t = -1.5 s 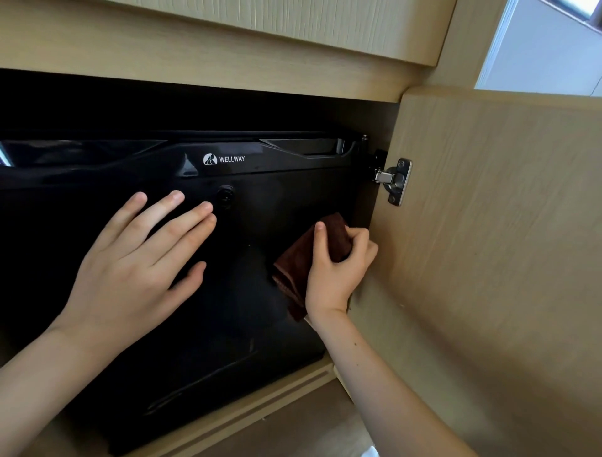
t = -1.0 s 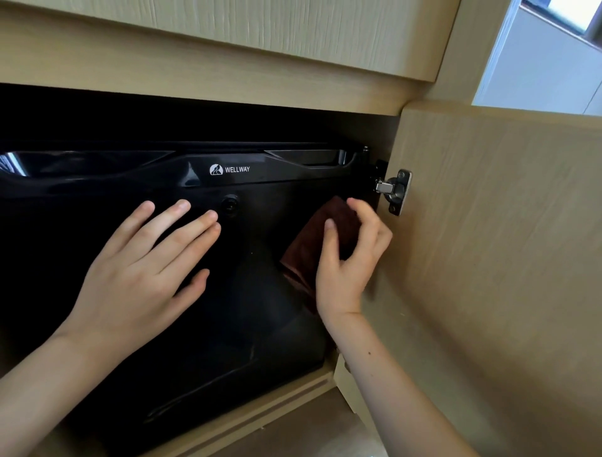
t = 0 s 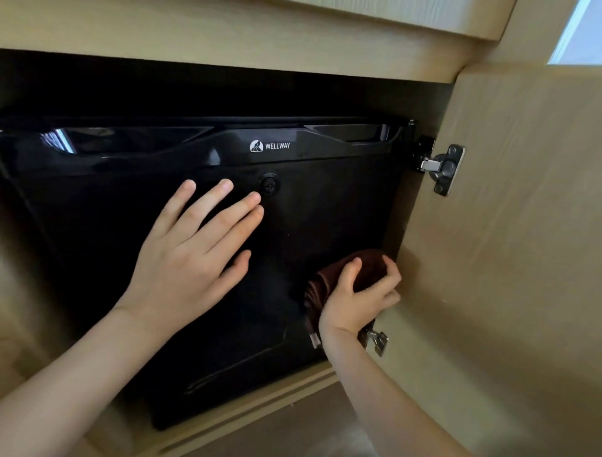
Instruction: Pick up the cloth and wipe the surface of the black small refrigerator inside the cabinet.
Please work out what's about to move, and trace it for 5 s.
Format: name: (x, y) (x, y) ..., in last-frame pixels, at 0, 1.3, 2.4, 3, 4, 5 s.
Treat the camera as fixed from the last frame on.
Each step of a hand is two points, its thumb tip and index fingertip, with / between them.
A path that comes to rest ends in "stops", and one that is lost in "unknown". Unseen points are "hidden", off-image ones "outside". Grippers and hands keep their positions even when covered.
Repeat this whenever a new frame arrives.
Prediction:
brown cloth: (339, 287) (328, 278) (285, 254) (289, 301) (226, 336) (160, 376)
left hand: (242, 237)/(249, 199) (247, 256)/(243, 200) (198, 270)/(199, 221) (194, 278)/(198, 232) (128, 318)/(122, 278) (99, 302)/(82, 256)
right hand: (356, 256)/(381, 253) (350, 252)/(374, 250) (293, 228)/(326, 214) (300, 277)/(330, 274) (229, 319)/(264, 306) (161, 356)/(201, 336)

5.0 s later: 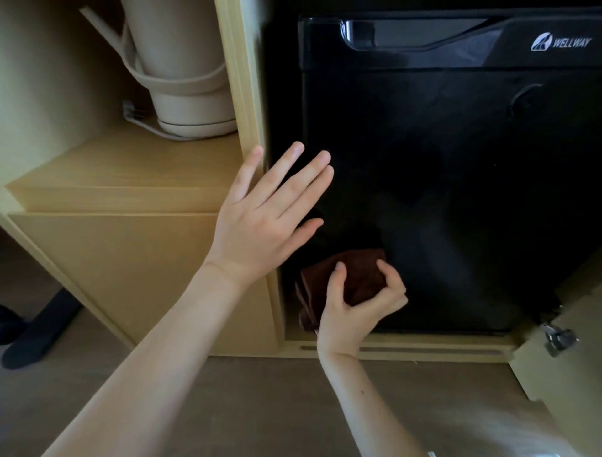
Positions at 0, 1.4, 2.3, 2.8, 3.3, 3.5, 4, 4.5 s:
brown cloth: (337, 283) (404, 296) (466, 292) (477, 302) (496, 303) (479, 336) (488, 332) (459, 321)
left hand: (315, 203)/(316, 157) (368, 247)/(390, 208) (408, 254)/(436, 217) (418, 257)/(440, 215) (425, 256)/(446, 215) (424, 256)/(446, 216) (427, 255)/(451, 214) (399, 244)/(418, 202)
right hand: (338, 267)/(377, 261) (421, 275)/(453, 276) (493, 273)/(521, 276) (499, 284)/(527, 287) (524, 282)/(548, 285) (516, 313)/(528, 318) (531, 307)/(543, 311) (490, 291)/(509, 295)

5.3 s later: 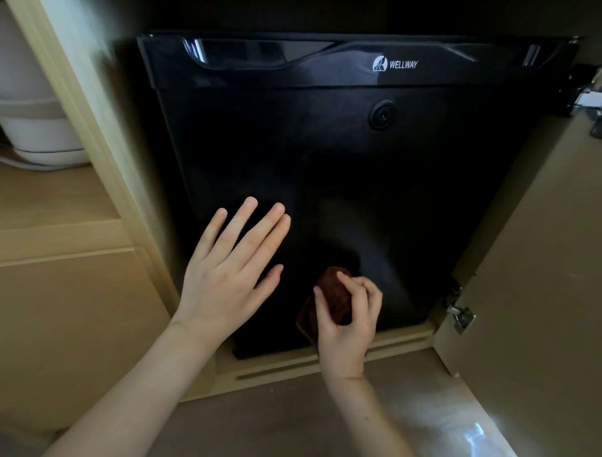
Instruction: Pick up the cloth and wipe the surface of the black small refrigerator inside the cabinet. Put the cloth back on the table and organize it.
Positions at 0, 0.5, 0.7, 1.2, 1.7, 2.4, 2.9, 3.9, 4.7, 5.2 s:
brown cloth: (327, 303) (309, 320) (301, 314) (298, 352) (307, 366) hidden hidden hidden hidden hidden
left hand: (273, 255)/(277, 211) (260, 255)/(266, 212) (254, 254)/(254, 212) (250, 254)/(251, 213) (262, 339)/(255, 316) unknown
right hand: (318, 291)/(337, 273) (316, 292)/(339, 284) (319, 281)/(339, 276) (315, 321)/(332, 322) (305, 345)/(326, 329) unknown

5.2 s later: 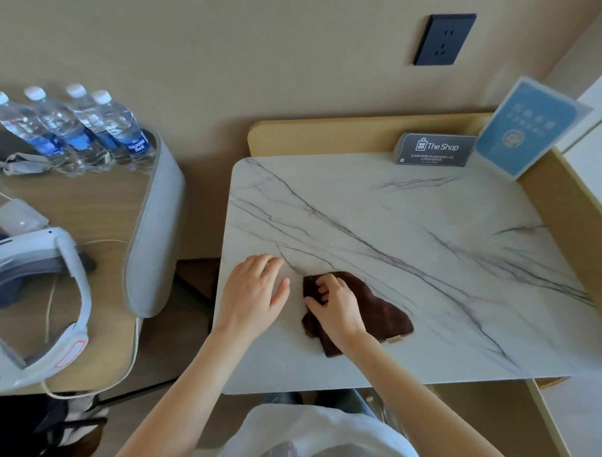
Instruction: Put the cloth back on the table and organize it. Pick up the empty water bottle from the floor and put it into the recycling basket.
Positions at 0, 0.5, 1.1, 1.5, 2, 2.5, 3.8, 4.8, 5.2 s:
brown cloth: (356, 313) (339, 311) (336, 307) (342, 290) (321, 264) (286, 202) (274, 176) stops
left hand: (284, 278)/(277, 265) (298, 282)/(294, 269) (292, 282)/(288, 270) (281, 281)/(276, 269) (263, 260)/(259, 246) (244, 215)/(243, 204) (283, 289)/(276, 273) outside outside
right hand: (310, 296)/(316, 284) (359, 290)/(365, 277) (345, 287)/(351, 277) (337, 282)/(337, 261) (295, 273)/(298, 252) (261, 207)/(266, 191) (316, 292)/(324, 275) outside outside

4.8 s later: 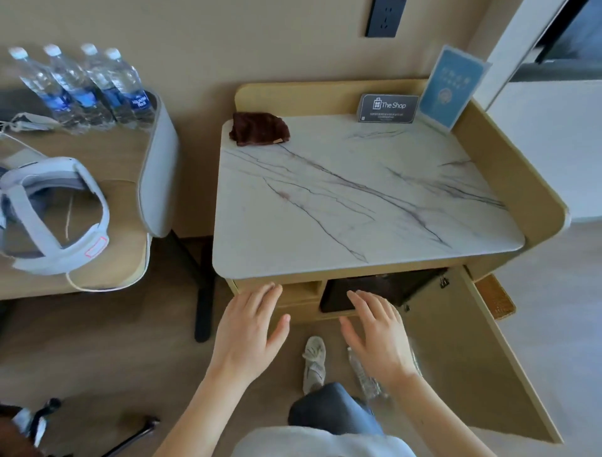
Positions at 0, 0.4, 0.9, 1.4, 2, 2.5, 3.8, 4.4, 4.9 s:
empty clear plastic bottle: (363, 375) (363, 375) (363, 375) (363, 375) (363, 375) (363, 375) (353, 375) (407, 376) (550, 347)
empty clear plastic bottle: (376, 367) (376, 367) (376, 367) (376, 367) (376, 367) (376, 367) (382, 370) (506, 380) outside
left hand: (287, 313)/(278, 292) (274, 407)/(269, 370) outside/(322, 418) outside (422, 412)/(406, 391) (366, 383)/(359, 373) (371, 388)/(360, 379) (476, 427)/(450, 406) outside
right hand: (347, 320)/(353, 299) (358, 403)/(368, 371) (419, 449)/(423, 408) outside/(561, 446) (456, 404)/(454, 384) (383, 382)/(384, 372) (387, 384)/(391, 372) (533, 422)/(551, 435) outside

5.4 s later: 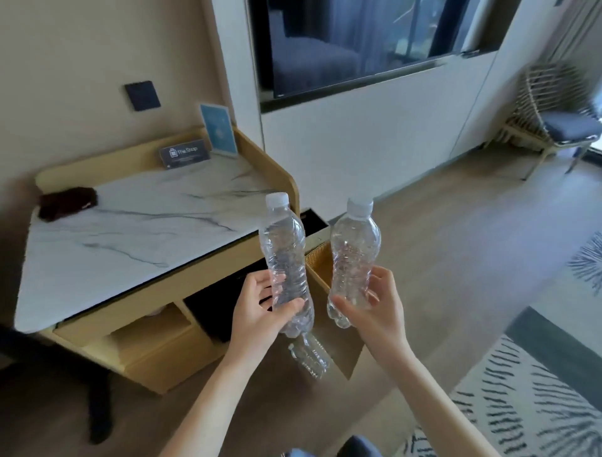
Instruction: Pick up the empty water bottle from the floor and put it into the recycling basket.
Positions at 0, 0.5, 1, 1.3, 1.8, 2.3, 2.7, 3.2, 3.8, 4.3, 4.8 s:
empty clear plastic bottle: (286, 267) (389, 290) outside outside (516, 182) (462, 143) (431, 140) (365, 169) (313, 221) (309, 277) (312, 286)
empty clear plastic bottle: (353, 263) (468, 324) outside outside (581, 178) (500, 132) (444, 125) (378, 151) (327, 210) (322, 268) (320, 280)
left hand: (306, 305)/(281, 276) (403, 334)/(381, 298) outside/(599, 306) outside/(595, 268) (530, 197)/(513, 186) (479, 153)/(458, 149) (448, 146)/(428, 149) (379, 176)/(366, 174) (323, 224)/(312, 227) (317, 278)/(309, 283) (320, 287)/(313, 291)
right hand: (332, 301)/(357, 274) (425, 350)/(465, 337) outside outside (562, 201)/(580, 189) (495, 151)/(501, 140) (451, 142)/(448, 130) (387, 166)/(382, 157) (331, 219)/(330, 214) (326, 275)/(326, 270) (323, 286)/(324, 282)

